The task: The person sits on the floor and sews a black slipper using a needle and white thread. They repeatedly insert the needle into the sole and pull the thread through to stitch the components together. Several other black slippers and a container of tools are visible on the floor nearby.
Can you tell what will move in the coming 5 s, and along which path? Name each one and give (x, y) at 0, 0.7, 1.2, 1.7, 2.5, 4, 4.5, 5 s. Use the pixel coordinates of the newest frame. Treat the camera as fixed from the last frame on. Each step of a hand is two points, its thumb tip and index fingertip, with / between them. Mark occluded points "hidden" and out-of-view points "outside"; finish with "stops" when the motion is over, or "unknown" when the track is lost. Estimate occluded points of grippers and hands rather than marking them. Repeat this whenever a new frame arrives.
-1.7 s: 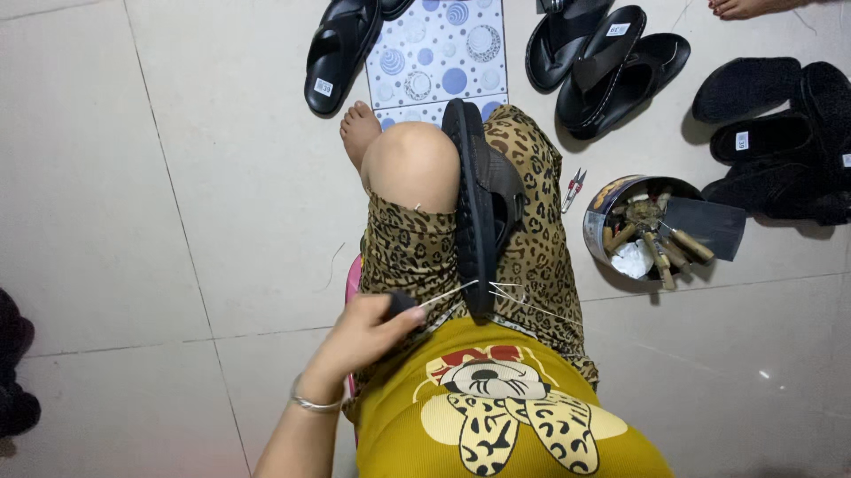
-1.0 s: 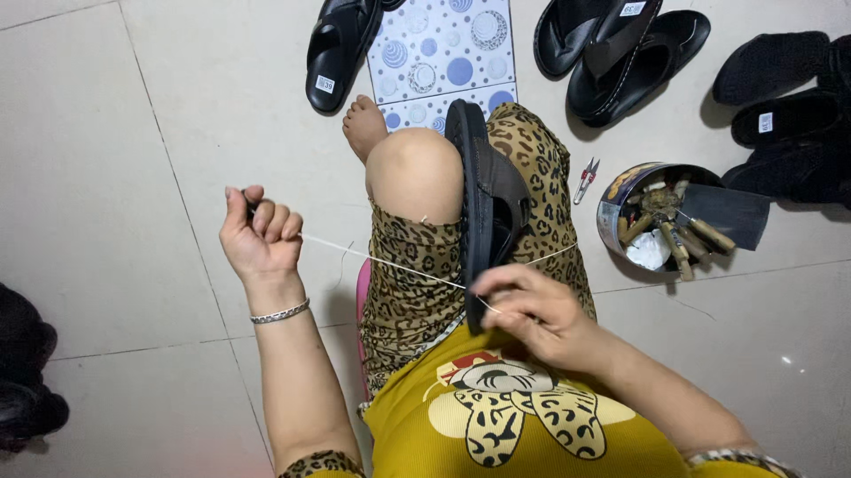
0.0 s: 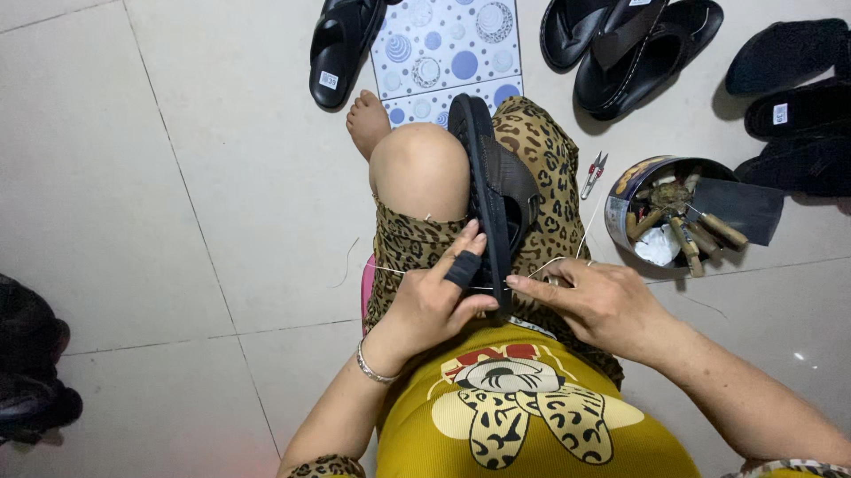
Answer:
black slipper with dark brown strap: (491, 206) (493, 209) (491, 204) (486, 211) (492, 192) stops
white thread: (489, 289) (489, 288) (531, 265) (504, 275) (518, 287) (517, 272) stops
wooden-handled sewing awl needle: (532, 283) (517, 276) (640, 264) (605, 276) hidden (551, 275) (569, 286) (579, 274)
left hand: (499, 309)/(488, 243) (472, 299)/(472, 300) (463, 286)/(477, 250) (486, 303)/(438, 250) (517, 303)/(487, 233) (512, 298)/(484, 232) stops
right hand: (554, 302)/(509, 284) (526, 297)/(528, 278) (646, 300)/(623, 260) (581, 306)/(570, 287) (548, 332)/(536, 334) (546, 289)/(544, 283) (540, 289)/(535, 284) (555, 274)/(548, 265)

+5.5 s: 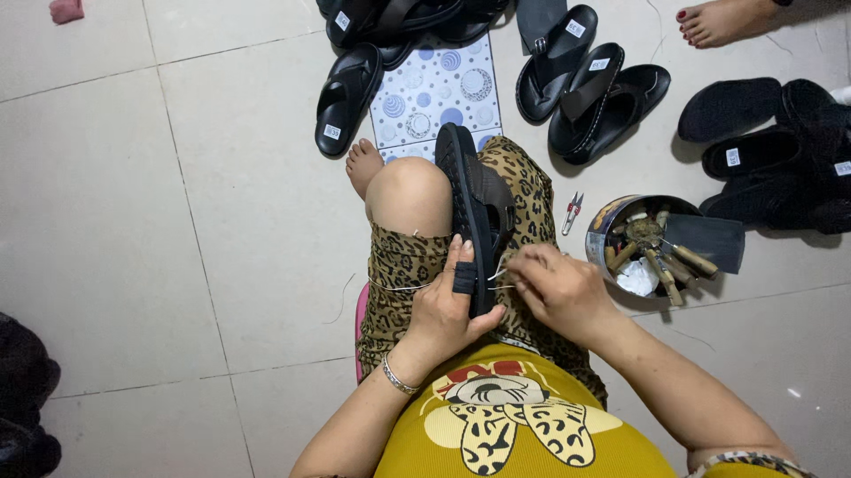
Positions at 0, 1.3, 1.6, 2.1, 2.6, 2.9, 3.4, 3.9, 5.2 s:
white thread: (500, 281) (471, 283) (485, 279) (436, 275) (468, 278) (474, 276) (474, 276) (477, 279) (492, 277)
left hand: (500, 313)/(471, 251) (386, 294)/(384, 301) (383, 225)/(419, 231) (230, 222)/(252, 226) (268, 255)/(263, 254) (469, 294)/(452, 244) (492, 301)/(480, 243) (450, 294)/(457, 286) (462, 295)/(458, 280)
right hand: (514, 281)/(514, 275) outside (600, 289)/(600, 267) (489, 262)/(480, 302) (588, 255)/(585, 217) (532, 298)/(501, 275) (526, 292)/(494, 280) (514, 290)/(509, 267) (551, 268)/(553, 267)

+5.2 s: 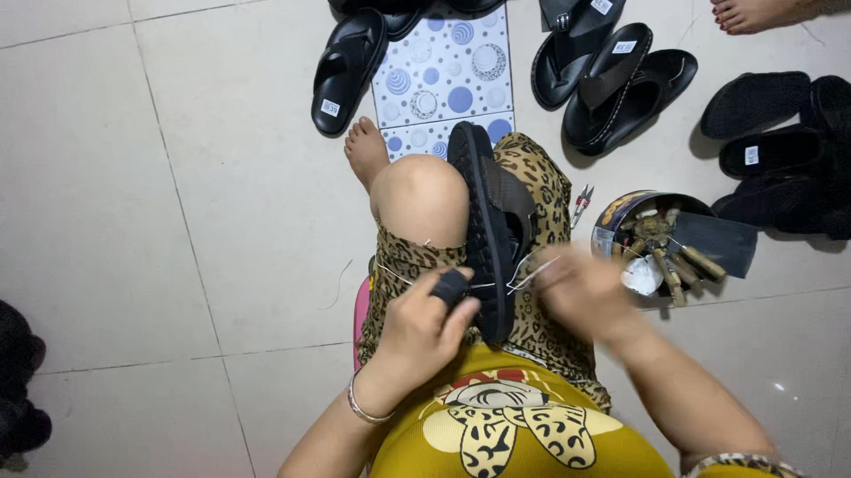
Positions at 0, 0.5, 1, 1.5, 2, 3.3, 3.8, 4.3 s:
white thread: (500, 285) (488, 281) (464, 262) (476, 280) (486, 281) (508, 271) (488, 272) (502, 274)
wooden-handled sewing awl needle: hidden hidden hidden (611, 213) (539, 272) (644, 279) (591, 277) (572, 293)
left hand: (469, 307)/(465, 290) (391, 285)/(401, 304) (210, 155)/(242, 149) (283, 205)/(291, 223) (494, 316)/(476, 231) (450, 281)/(446, 276) (398, 271)/(388, 237) (470, 295)/(464, 270)

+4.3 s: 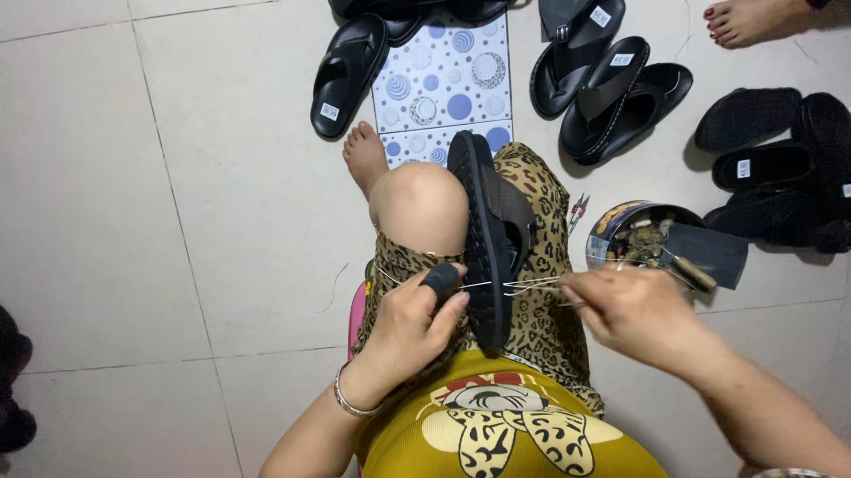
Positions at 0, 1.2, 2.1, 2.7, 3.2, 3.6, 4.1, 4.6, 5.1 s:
black slipper with dark brown strap: (489, 239) (489, 239) (489, 239) (495, 233) (495, 235) (502, 237) (494, 225) (505, 270) (490, 273)
white thread: (503, 284) (476, 271) (474, 289) (489, 283) (490, 293) (515, 285) (521, 283) (511, 338) (503, 327)
wooden-handled sewing awl needle: (572, 304) hidden (644, 222) (530, 278) (521, 273) (542, 281) (610, 297) (576, 347) (530, 336)
left hand: (470, 306)/(466, 280) (292, 235)/(313, 263) (278, 238)/(289, 251) (497, 312)/(495, 254) (466, 309)/(465, 298) (492, 304)/(491, 303) (532, 334)/(474, 252) (520, 379)/(477, 369) (501, 373)/(467, 314)

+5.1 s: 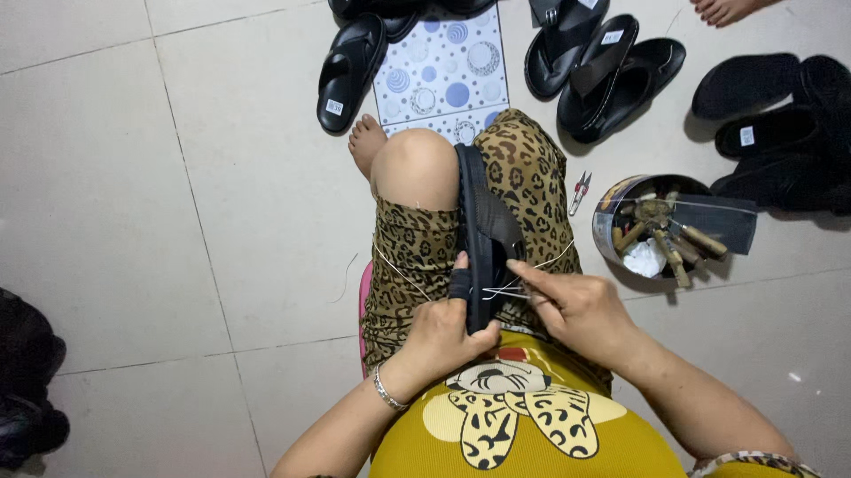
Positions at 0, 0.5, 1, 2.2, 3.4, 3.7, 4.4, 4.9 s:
white thread: (503, 291) (504, 295) (493, 299) (471, 296) (474, 297) (506, 287) (482, 280) (453, 270)
wooden-handled sewing awl needle: (529, 297) hidden hidden (548, 276) (504, 289) (623, 292) (556, 293) (562, 283)
left hand: (504, 336)/(467, 283) (503, 353)/(465, 269) (376, 299)/(412, 297) (282, 216)/(275, 209) (465, 297)/(466, 285) (454, 284)/(457, 265) (514, 319)/(479, 338) (435, 298)/(443, 294)
right hand: (534, 301)/(511, 281) (541, 288)/(538, 290) (753, 183)/(771, 169) (563, 301)/(537, 267) (507, 302)/(500, 284) (638, 315)/(604, 279) (524, 301)/(516, 299) (490, 293)/(479, 289)

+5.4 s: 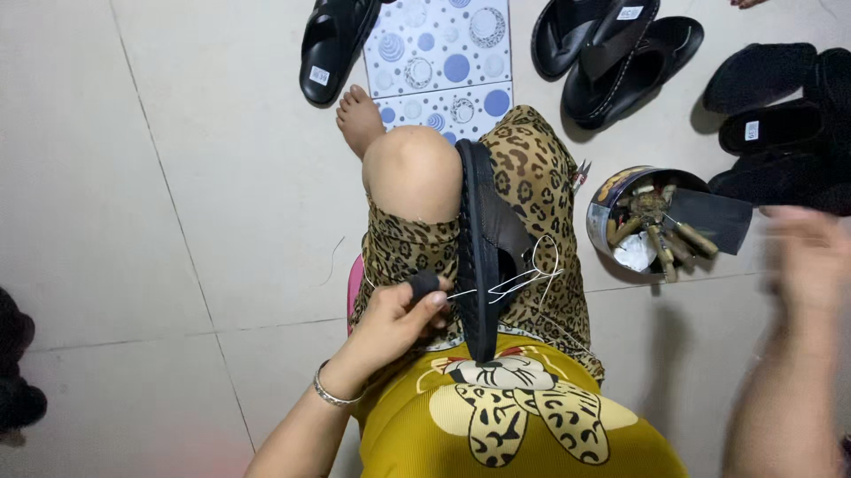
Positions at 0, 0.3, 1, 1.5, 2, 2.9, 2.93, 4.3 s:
black slipper with dark brown strap: (491, 247) (491, 247) (491, 247) (491, 247) (490, 245) (489, 239) (491, 238) (492, 216)
white thread: (496, 288) (494, 288) (487, 296) (462, 284) (478, 289) (474, 299) (474, 291) (512, 267)
wooden-handled sewing awl needle: (566, 285) (568, 278) (574, 281) (554, 282) (530, 283) (509, 281) (508, 280) hidden
left hand: (440, 305)/(448, 293) (440, 307)/(445, 288) (419, 213)/(423, 241) (285, 145)/(308, 156) (430, 278)/(428, 233) (447, 319)/(453, 309) (441, 327)/(452, 321) (500, 305)/(491, 313)
right hand: (756, 206)/(759, 214) (549, 284)/(544, 272) (572, 306)/(565, 260) (527, 270)/(520, 304) (549, 299)/(519, 273) (512, 294)/(506, 280) (514, 293)/(507, 278) (528, 269)/(521, 273)

